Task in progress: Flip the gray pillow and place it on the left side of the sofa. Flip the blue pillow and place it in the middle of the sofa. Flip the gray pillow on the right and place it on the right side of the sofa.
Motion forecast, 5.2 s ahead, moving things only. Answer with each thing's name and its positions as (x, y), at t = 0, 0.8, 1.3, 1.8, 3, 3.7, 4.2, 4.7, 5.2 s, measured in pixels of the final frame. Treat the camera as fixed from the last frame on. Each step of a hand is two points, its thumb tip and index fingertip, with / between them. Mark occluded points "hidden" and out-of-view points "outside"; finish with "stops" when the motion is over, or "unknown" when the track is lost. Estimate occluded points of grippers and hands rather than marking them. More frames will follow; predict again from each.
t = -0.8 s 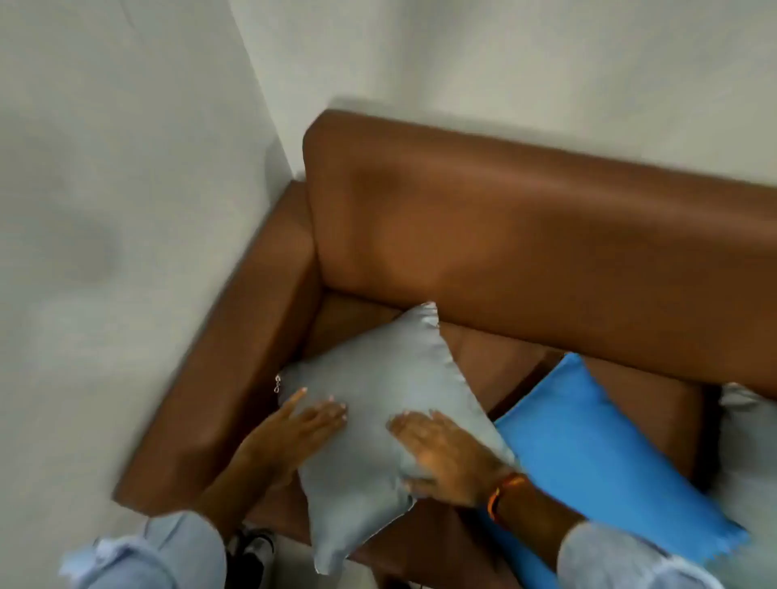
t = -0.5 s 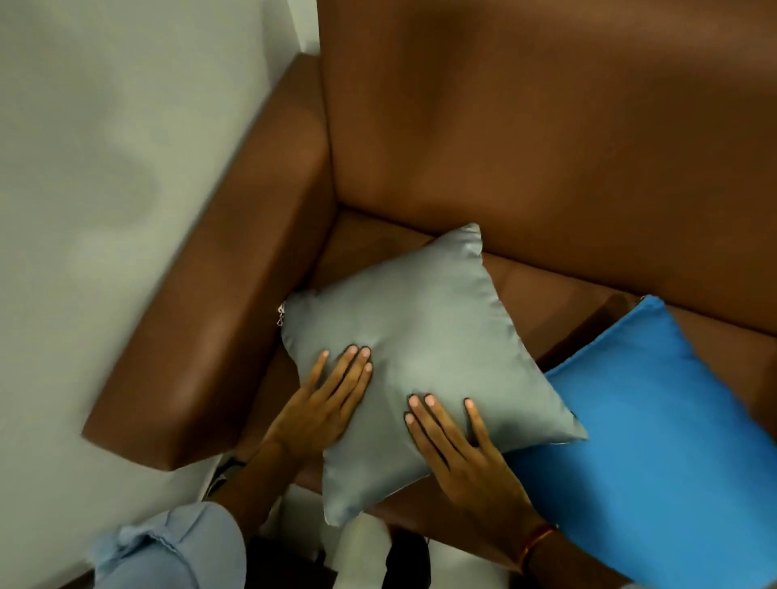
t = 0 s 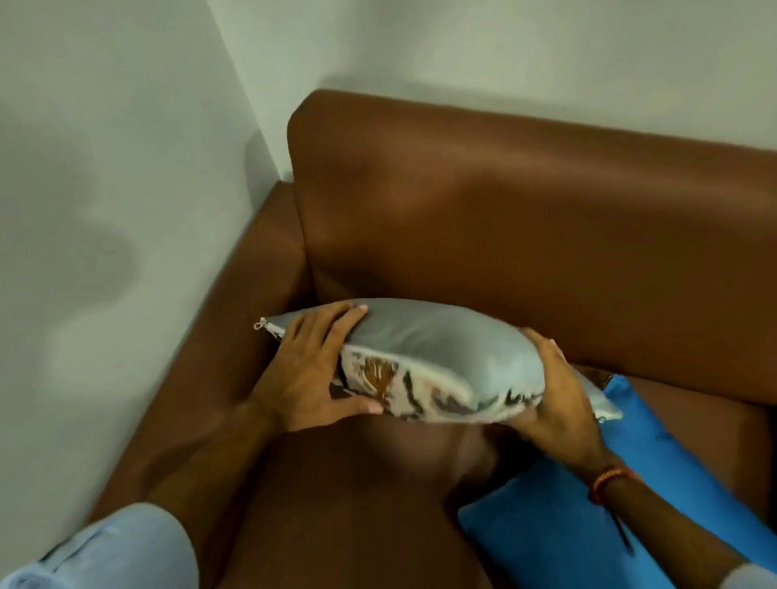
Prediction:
gray pillow with cream floral side: (431, 362) (427, 308) (447, 311) stops
blue pillow with fan-patterned side: (595, 510) (595, 510) (595, 510) (703, 514) (742, 364) stops
left hand: (383, 401)/(361, 306) (363, 278)/(343, 254) outside (677, 537)/(657, 451) outside outside outside outside outside
right hand: (484, 404)/(512, 332) (482, 323)/(501, 279) outside/(685, 586) outside outside unknown

